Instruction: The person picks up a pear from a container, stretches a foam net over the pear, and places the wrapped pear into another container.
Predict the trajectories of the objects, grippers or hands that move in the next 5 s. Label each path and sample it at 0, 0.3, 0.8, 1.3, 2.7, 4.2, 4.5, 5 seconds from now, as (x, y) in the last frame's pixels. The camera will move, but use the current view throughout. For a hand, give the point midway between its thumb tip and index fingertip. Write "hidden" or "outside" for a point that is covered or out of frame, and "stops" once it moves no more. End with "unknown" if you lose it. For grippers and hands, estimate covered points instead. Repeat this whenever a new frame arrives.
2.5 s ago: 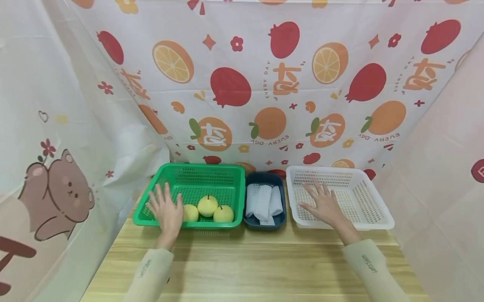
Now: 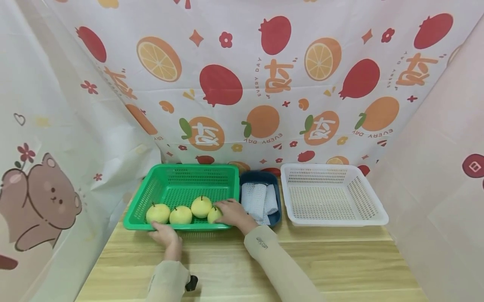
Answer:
yellow pear: (217, 216) (217, 216) (216, 215) (215, 212) (230, 207) (258, 243) stops
left hand: (133, 231) (132, 232) (133, 232) (136, 217) (217, 207) (244, 244) stops
right hand: (200, 215) (200, 216) (200, 215) (198, 211) (216, 204) (246, 243) stops

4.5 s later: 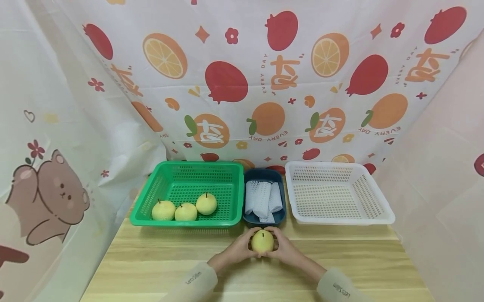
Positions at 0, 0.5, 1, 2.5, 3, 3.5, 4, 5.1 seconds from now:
left hand: (248, 243) (248, 242) (245, 237) (238, 217) stops
right hand: (250, 242) (251, 242) (251, 240) (255, 242) (255, 241) (256, 240) (261, 225) (257, 204)

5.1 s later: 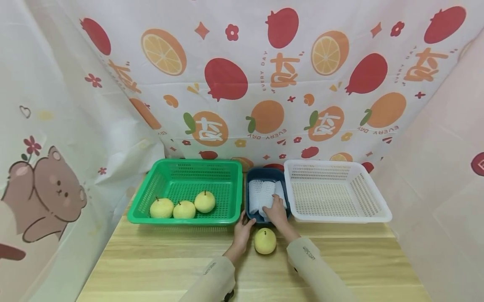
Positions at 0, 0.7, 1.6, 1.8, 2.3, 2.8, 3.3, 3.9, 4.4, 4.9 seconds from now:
white foam net sleeve: (267, 198) (265, 191) (263, 194) (260, 199) (262, 206) (259, 207) (266, 217) (267, 234) (267, 240) (267, 242)
left hand: (237, 216) (236, 217) (241, 223) (244, 220) (244, 217) (243, 213) (245, 212) (244, 224) (243, 230) (242, 230)
right hand: (256, 202) (259, 197) (259, 202) (255, 207) (254, 213) (259, 212) (255, 212) (262, 224) (262, 232) (262, 233)

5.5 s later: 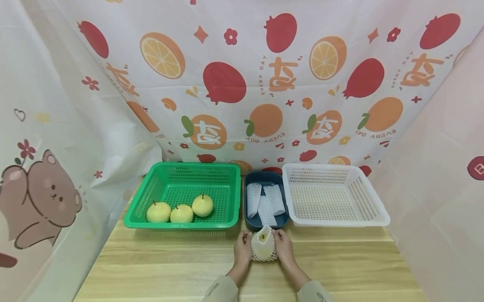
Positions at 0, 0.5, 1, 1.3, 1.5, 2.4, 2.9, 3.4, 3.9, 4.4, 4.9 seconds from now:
yellow pear: (263, 247) (263, 247) (263, 247) (263, 247) (263, 247) (264, 248) (265, 248) (264, 248) (256, 230) (255, 218) (259, 218)
white foam net sleeve: (263, 245) (264, 245) (264, 245) (264, 245) (264, 245) (265, 246) (266, 246) (264, 246) (256, 229) (255, 217) (260, 218)
left hand: (238, 235) (238, 236) (238, 237) (237, 237) (235, 237) (244, 243) (253, 247) (252, 249) (242, 231) (241, 213) (245, 215)
right hand: (260, 234) (261, 235) (261, 236) (261, 237) (262, 237) (263, 242) (262, 244) (262, 245) (258, 230) (251, 223) (256, 223)

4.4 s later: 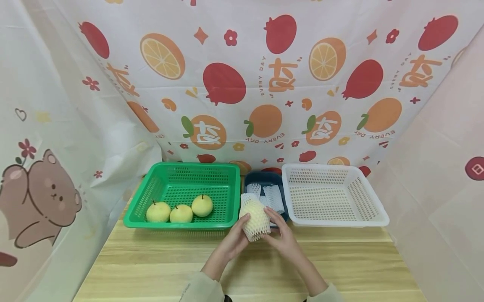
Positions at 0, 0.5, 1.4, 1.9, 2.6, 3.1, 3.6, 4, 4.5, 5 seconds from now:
yellow pear: (254, 218) (258, 218) (273, 225) (286, 217) (313, 205) (312, 204) (312, 203) (314, 200) (319, 194) (306, 202)
white foam net sleeve: (254, 217) (259, 218) (274, 223) (287, 218) (316, 205) (314, 204) (314, 203) (317, 200) (321, 194) (306, 200)
left hand: (241, 213) (245, 215) (258, 228) (263, 218) (275, 211) (282, 215) (282, 215) (282, 215) (287, 218) (286, 218)
right hand: (250, 224) (255, 224) (263, 223) (279, 213) (309, 206) (305, 202) (306, 201) (309, 200) (312, 192) (293, 203)

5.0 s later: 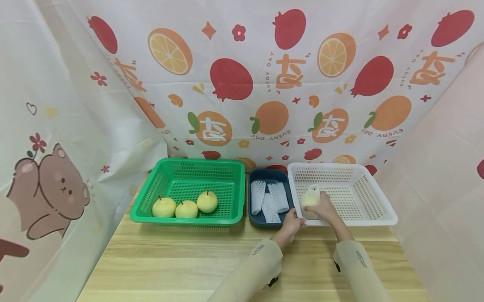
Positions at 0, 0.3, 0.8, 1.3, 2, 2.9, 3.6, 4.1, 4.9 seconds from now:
left hand: (291, 216) (292, 215) (291, 216) (291, 217) (291, 216) (283, 215) (224, 198) (194, 192) (200, 197)
right hand: (298, 201) (294, 205) (297, 208) (297, 208) (297, 202) (305, 190) (252, 210) (228, 219) (226, 216)

